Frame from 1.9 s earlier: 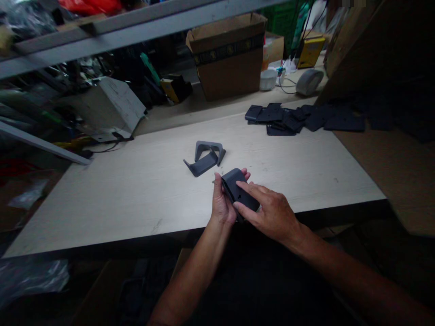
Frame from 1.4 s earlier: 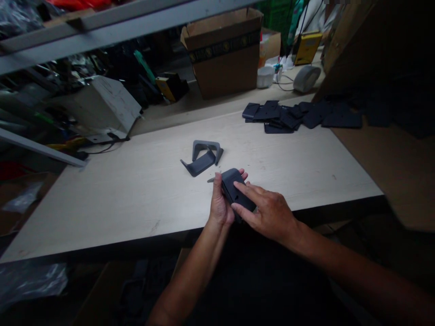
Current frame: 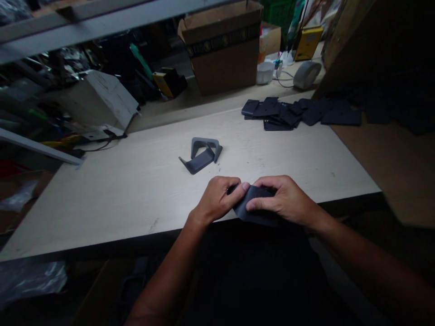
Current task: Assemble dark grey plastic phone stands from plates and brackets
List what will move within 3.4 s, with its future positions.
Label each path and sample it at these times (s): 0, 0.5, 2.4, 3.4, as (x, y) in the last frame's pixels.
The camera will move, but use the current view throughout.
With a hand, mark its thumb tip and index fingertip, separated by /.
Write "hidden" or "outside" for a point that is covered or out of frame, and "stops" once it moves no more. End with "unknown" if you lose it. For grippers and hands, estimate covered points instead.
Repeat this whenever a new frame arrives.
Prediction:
dark grey U-shaped bracket: (243, 203) (239, 200) (238, 188) (232, 191)
dark grey plate with keyhole: (257, 208) (253, 205) (245, 197) (240, 201)
left hand: (249, 186)/(234, 200) (238, 179)/(229, 196) (237, 174)/(241, 172) (230, 176)/(235, 174)
right hand: (244, 207)/(249, 201) (255, 184)/(257, 194) (246, 199)/(238, 185) (250, 197)/(237, 185)

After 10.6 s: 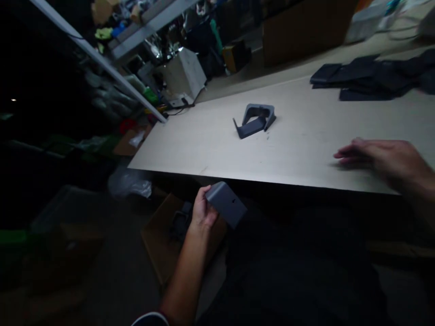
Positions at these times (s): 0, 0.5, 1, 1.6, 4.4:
left hand: (210, 186)/(215, 187) (198, 229)/(204, 229) (202, 195)/(205, 197) (261, 132)/(254, 118) unknown

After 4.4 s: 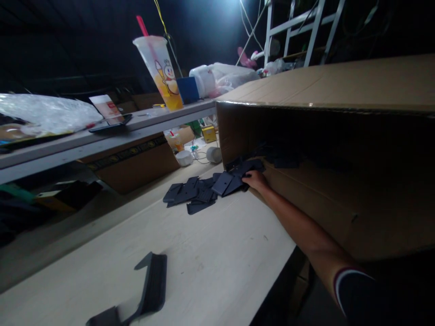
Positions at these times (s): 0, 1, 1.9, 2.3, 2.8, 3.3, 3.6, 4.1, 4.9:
dark grey plate with keyhole: (250, 168) (228, 248) outside outside outside outside outside outside outside
right hand: (243, 177)/(246, 175) (234, 264)/(229, 236) outside outside outside outside outside outside outside

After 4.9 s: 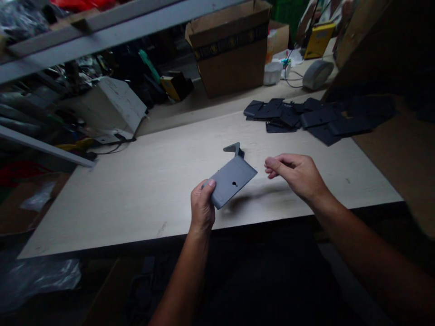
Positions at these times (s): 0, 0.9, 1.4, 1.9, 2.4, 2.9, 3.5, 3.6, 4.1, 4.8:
dark grey U-shaped bracket: (224, 185) (235, 201) (234, 204) (223, 203) (238, 220) (232, 210) (251, 191) (245, 199) (238, 209) (222, 209)
dark grey plate with keyhole: (232, 179) (242, 210) (242, 213) (238, 214) (253, 221) (239, 206) (257, 211) (252, 216) (245, 220) (233, 221)
left hand: (213, 180)/(214, 189) (235, 187)/(238, 187) (228, 189)/(232, 189) (220, 188)/(222, 189) (235, 198)/(236, 211) (221, 203)/(221, 212) (233, 209)/(241, 206) (221, 193)/(236, 198) (234, 193)/(238, 194) (217, 194)/(221, 195)
right hand: (259, 164)/(260, 170) (240, 212)/(239, 218) (236, 225)/(235, 211) (245, 208)/(239, 212) (249, 199)/(257, 211) (260, 195)/(257, 193) (259, 198)/(250, 195) (252, 210)/(245, 203) (245, 223)/(239, 203) (235, 220)/(233, 213)

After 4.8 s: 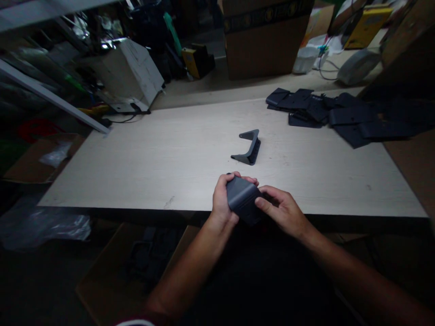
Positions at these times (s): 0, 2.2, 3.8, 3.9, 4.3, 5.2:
dark grey U-shaped bracket: (252, 148) (252, 148) (219, 151) (210, 164) (211, 177) (228, 168)
dark grey plate with keyhole: hidden (356, 123) hidden (298, 168) (289, 165) (241, 172)
right hand: (252, 202)/(248, 196) (343, 128)/(372, 109) unknown

